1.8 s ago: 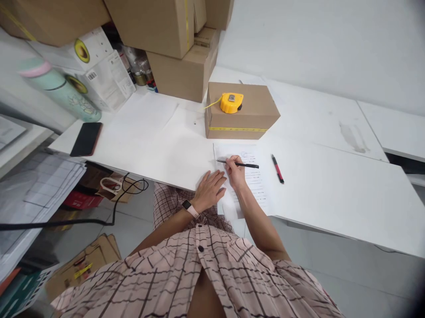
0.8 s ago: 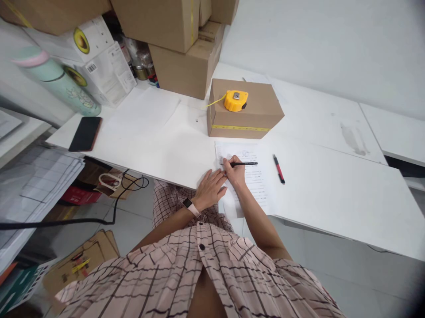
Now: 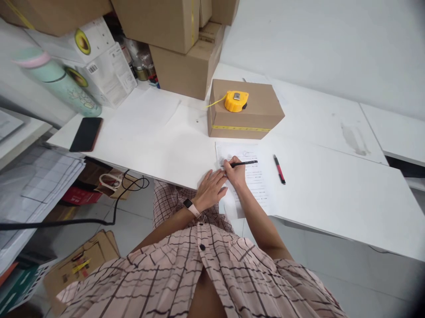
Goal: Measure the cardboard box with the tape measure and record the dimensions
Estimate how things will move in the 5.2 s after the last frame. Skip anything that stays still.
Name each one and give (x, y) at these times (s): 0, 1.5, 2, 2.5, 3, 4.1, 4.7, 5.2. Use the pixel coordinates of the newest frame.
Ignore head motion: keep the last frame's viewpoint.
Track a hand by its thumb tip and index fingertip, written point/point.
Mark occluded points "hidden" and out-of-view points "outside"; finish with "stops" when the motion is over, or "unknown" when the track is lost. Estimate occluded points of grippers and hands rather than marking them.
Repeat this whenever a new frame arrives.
black pen: (241, 163) (242, 163) (241, 163) (242, 163) (241, 163) (259, 175) stops
yellow tape measure: (236, 101) (236, 101) (236, 101) (236, 101) (236, 101) (250, 110) (219, 92) (188, 90)
left hand: (226, 188)/(229, 177) (227, 188)/(228, 177) (227, 188)/(228, 178) (226, 188)/(228, 178) (227, 188)/(229, 178) (257, 119)/(250, 94) (227, 92)/(219, 82) (194, 82)/(189, 87)
right hand: (225, 160)/(230, 167) (227, 160)/(232, 166) (227, 160)/(231, 166) (228, 159)/(232, 165) (228, 159)/(232, 166) (288, 139)/(278, 134) (308, 81)/(298, 97) (275, 91)/(275, 99)

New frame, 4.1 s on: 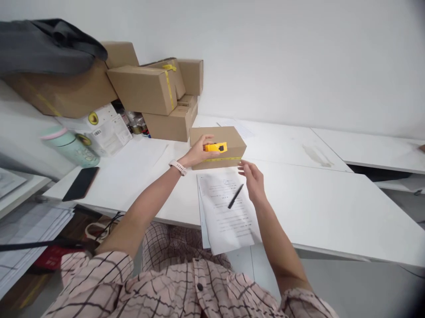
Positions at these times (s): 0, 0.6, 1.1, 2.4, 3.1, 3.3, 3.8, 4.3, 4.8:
yellow tape measure: (216, 148) (192, 138) (171, 139) (188, 162) (183, 178) (179, 171) (215, 189) (220, 195) (221, 192)
small cardboard box with yellow tape stripe: (218, 145) (218, 145) (218, 145) (218, 145) (216, 160) (214, 161) stops
left hand: (220, 154)/(213, 137) (195, 138)/(191, 132) (174, 134)/(171, 137) (193, 154)/(192, 156) (187, 170)/(185, 168) (184, 165)/(182, 164) (222, 175)/(223, 182) (226, 182)/(226, 187) (223, 180)/(225, 184)
right hand: (246, 164)/(240, 162) (250, 125)/(248, 135) (236, 132)/(238, 137) (248, 127)/(242, 134) (242, 154)/(242, 151) (240, 159)/(241, 155) (225, 129)/(222, 127) (218, 135)/(218, 140) (219, 131)/(219, 138)

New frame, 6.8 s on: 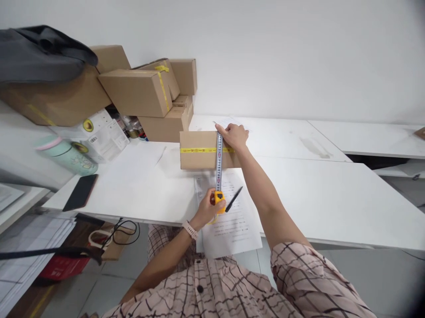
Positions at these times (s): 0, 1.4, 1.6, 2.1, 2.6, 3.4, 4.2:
black pen: (234, 199) (234, 199) (233, 201) (235, 201) (251, 196) (225, 185) (223, 185)
yellow tape measure: (218, 201) (205, 227) (184, 206) (171, 189) stops
left hand: (226, 200)/(221, 192) (211, 241)/(202, 205) (192, 213)/(182, 189) (195, 209)/(194, 195) (218, 224)/(215, 205) (216, 215)/(214, 202) (216, 215)/(214, 202)
right hand: (217, 124)/(224, 134) (214, 211)/(216, 220) (226, 195)/(230, 202) (242, 192)/(239, 189) (238, 185)/(235, 190) (211, 186)/(214, 189) (210, 188)/(215, 192)

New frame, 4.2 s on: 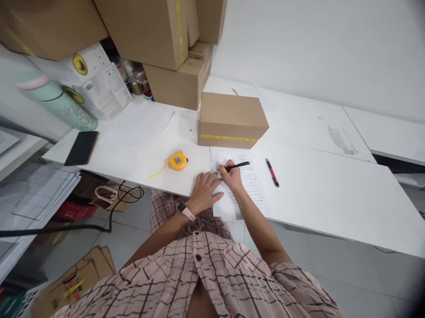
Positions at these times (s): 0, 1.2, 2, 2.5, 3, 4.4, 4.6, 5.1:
black pen: (235, 165) (237, 166) (237, 165) (237, 165) (236, 165) (243, 175) (244, 172) (244, 172)
yellow tape measure: (177, 160) (177, 160) (177, 160) (177, 160) (177, 160) (201, 171) (219, 183) (194, 117)
left hand: (222, 193)/(222, 180) (222, 193)/(221, 181) (222, 193)/(221, 181) (222, 193)/(221, 180) (222, 193)/(221, 180) (207, 178)/(204, 158) (223, 195)/(224, 168) (198, 116)/(196, 107)
right hand: (220, 166)/(225, 171) (223, 165)/(227, 170) (223, 165)/(227, 170) (223, 166)/(228, 170) (223, 165)/(227, 169) (252, 174)/(244, 170) (241, 171)/(227, 174) (282, 101)/(279, 113)

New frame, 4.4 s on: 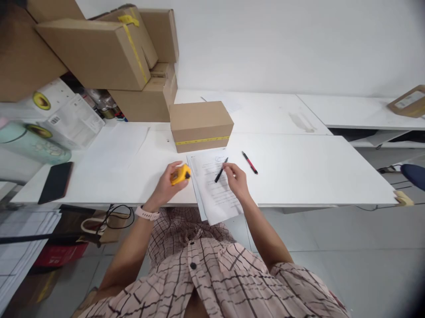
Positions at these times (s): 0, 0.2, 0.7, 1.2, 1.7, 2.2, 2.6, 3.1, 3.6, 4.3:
yellow tape measure: (181, 175) (197, 181) (163, 128) (149, 114) (152, 115) (212, 153) (213, 154) (171, 143) (166, 130) (200, 168)
small cardboard box with yellow tape stripe: (201, 125) (201, 125) (201, 125) (201, 125) (201, 125) (201, 125) (201, 125) (197, 125) (199, 122) (195, 115)
left hand: (187, 180)/(182, 163) (204, 191)/(200, 167) (165, 126)/(163, 119) (153, 106)/(153, 106) (157, 109)/(160, 109) (211, 135)/(216, 144) (212, 135)/(215, 145) (173, 136)/(169, 137) (170, 121)/(164, 121) (205, 162)/(203, 161)
right hand: (227, 167)/(221, 165) (213, 166)/(203, 172) (235, 100)/(236, 110) (222, 107)/(225, 111) (224, 102)/(229, 107) (198, 94)/(203, 100) (198, 97)/(202, 104) (223, 111)/(219, 111) (214, 98)/(210, 102) (200, 83)/(206, 100)

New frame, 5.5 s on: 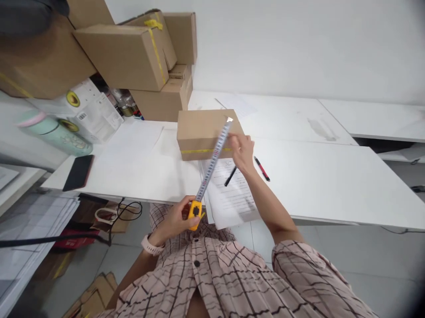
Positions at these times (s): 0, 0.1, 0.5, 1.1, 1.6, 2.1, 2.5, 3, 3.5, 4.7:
black pen: (231, 175) (231, 175) (231, 175) (234, 175) (254, 177) (230, 175) (225, 175) stops
yellow tape measure: (195, 214) (197, 218) (205, 204) (176, 168) (172, 168) stops
left hand: (200, 217)/(201, 202) (202, 227)/(204, 209) (212, 215)/(204, 184) (180, 171)/(177, 159) (217, 212)/(216, 192) (204, 208)/(215, 191) (205, 204)/(214, 189) stops
right hand: (233, 136)/(227, 135) (255, 142)/(237, 141) (215, 186)/(218, 203) (234, 174)/(233, 171) (247, 178)/(250, 176) (223, 166)/(220, 173) (207, 170)/(211, 176) (208, 174)/(213, 177) stops

